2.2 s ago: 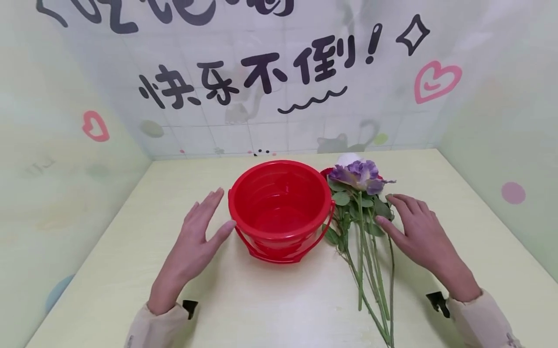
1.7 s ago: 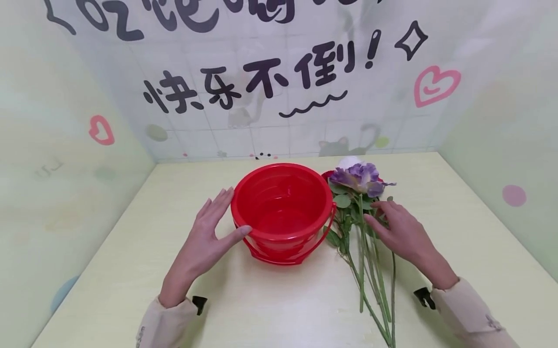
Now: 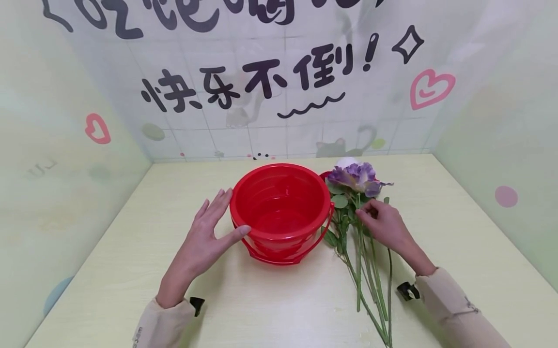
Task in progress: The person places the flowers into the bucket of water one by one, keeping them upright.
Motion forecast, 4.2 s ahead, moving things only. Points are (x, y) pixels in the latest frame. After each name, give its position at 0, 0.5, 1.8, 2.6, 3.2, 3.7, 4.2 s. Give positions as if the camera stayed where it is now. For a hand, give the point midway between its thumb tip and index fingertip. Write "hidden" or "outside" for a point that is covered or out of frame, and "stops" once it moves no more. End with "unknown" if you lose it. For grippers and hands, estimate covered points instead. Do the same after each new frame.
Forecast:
purple flower: (359, 222) (362, 211) (330, 148) (321, 145) (309, 163) (306, 167) (305, 173)
right hand: (351, 214) (353, 199) (322, 135) (313, 137) (300, 161) (296, 169) (294, 175)

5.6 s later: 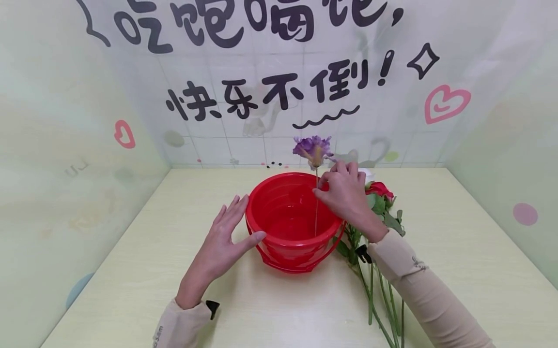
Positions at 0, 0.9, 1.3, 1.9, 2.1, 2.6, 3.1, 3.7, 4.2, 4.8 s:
purple flower: (317, 187) (299, 187) stops
right hand: (310, 191) (309, 192) (318, 184) (365, 191) (373, 200) (365, 221) (361, 224) (362, 223) (362, 220) (361, 218)

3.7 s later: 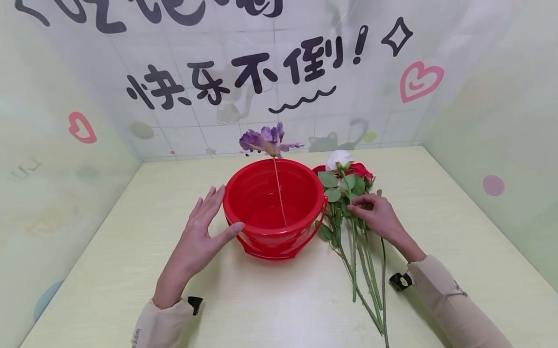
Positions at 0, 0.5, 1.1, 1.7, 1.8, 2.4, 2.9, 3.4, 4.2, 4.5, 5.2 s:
white rose: (352, 214) (353, 212) (353, 208) (355, 195) (355, 190) (346, 150) (332, 136) (326, 132) (309, 150) (304, 157) (296, 164)
right hand: (342, 208) (342, 205) (341, 203) (342, 188) (342, 184) (336, 141) (323, 120) (321, 115) (299, 149) (294, 157) (286, 171)

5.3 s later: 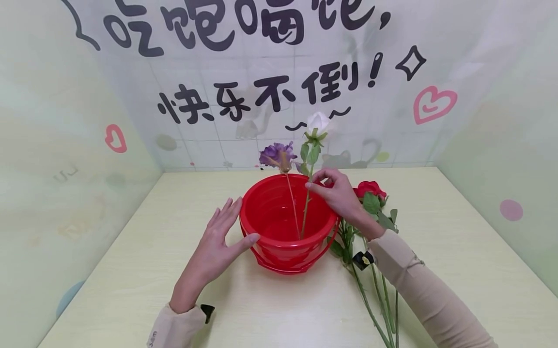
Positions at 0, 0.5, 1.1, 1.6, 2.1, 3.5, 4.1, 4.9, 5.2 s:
right hand: (300, 185) (301, 188) (302, 189) (302, 190) (303, 190) (357, 191) (369, 215) (369, 234) (367, 235)

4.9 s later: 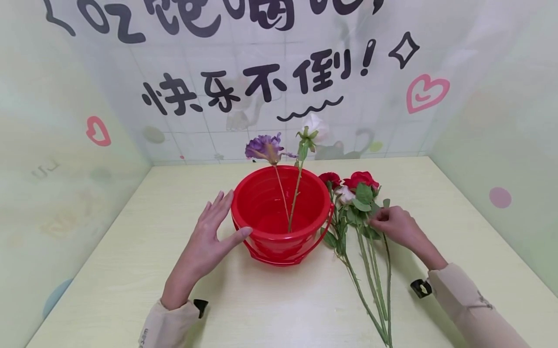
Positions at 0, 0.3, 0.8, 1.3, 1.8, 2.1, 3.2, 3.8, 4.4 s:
red rose: (370, 228) (370, 228) (370, 227) (370, 226) (371, 223) (371, 219) (365, 185) (351, 159) (338, 146)
right hand: (362, 226) (360, 227) (359, 226) (359, 225) (360, 219) (361, 215) (357, 175) (342, 152) (332, 133)

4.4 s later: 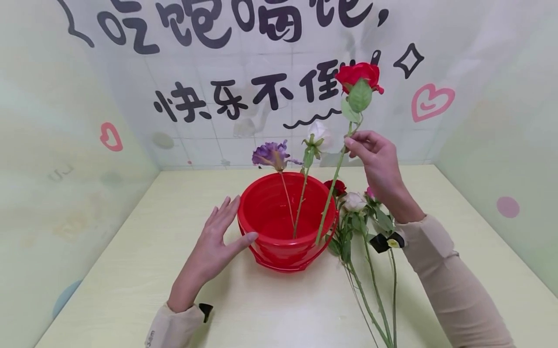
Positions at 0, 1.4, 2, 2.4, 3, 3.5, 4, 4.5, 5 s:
red rose: (343, 153) (322, 168) (321, 175) (321, 176) (320, 179) (319, 180) (314, 182) stops
right hand: (338, 141) (316, 162) (313, 176) (312, 182) (311, 186) (311, 187) (312, 187) (316, 185) (333, 182)

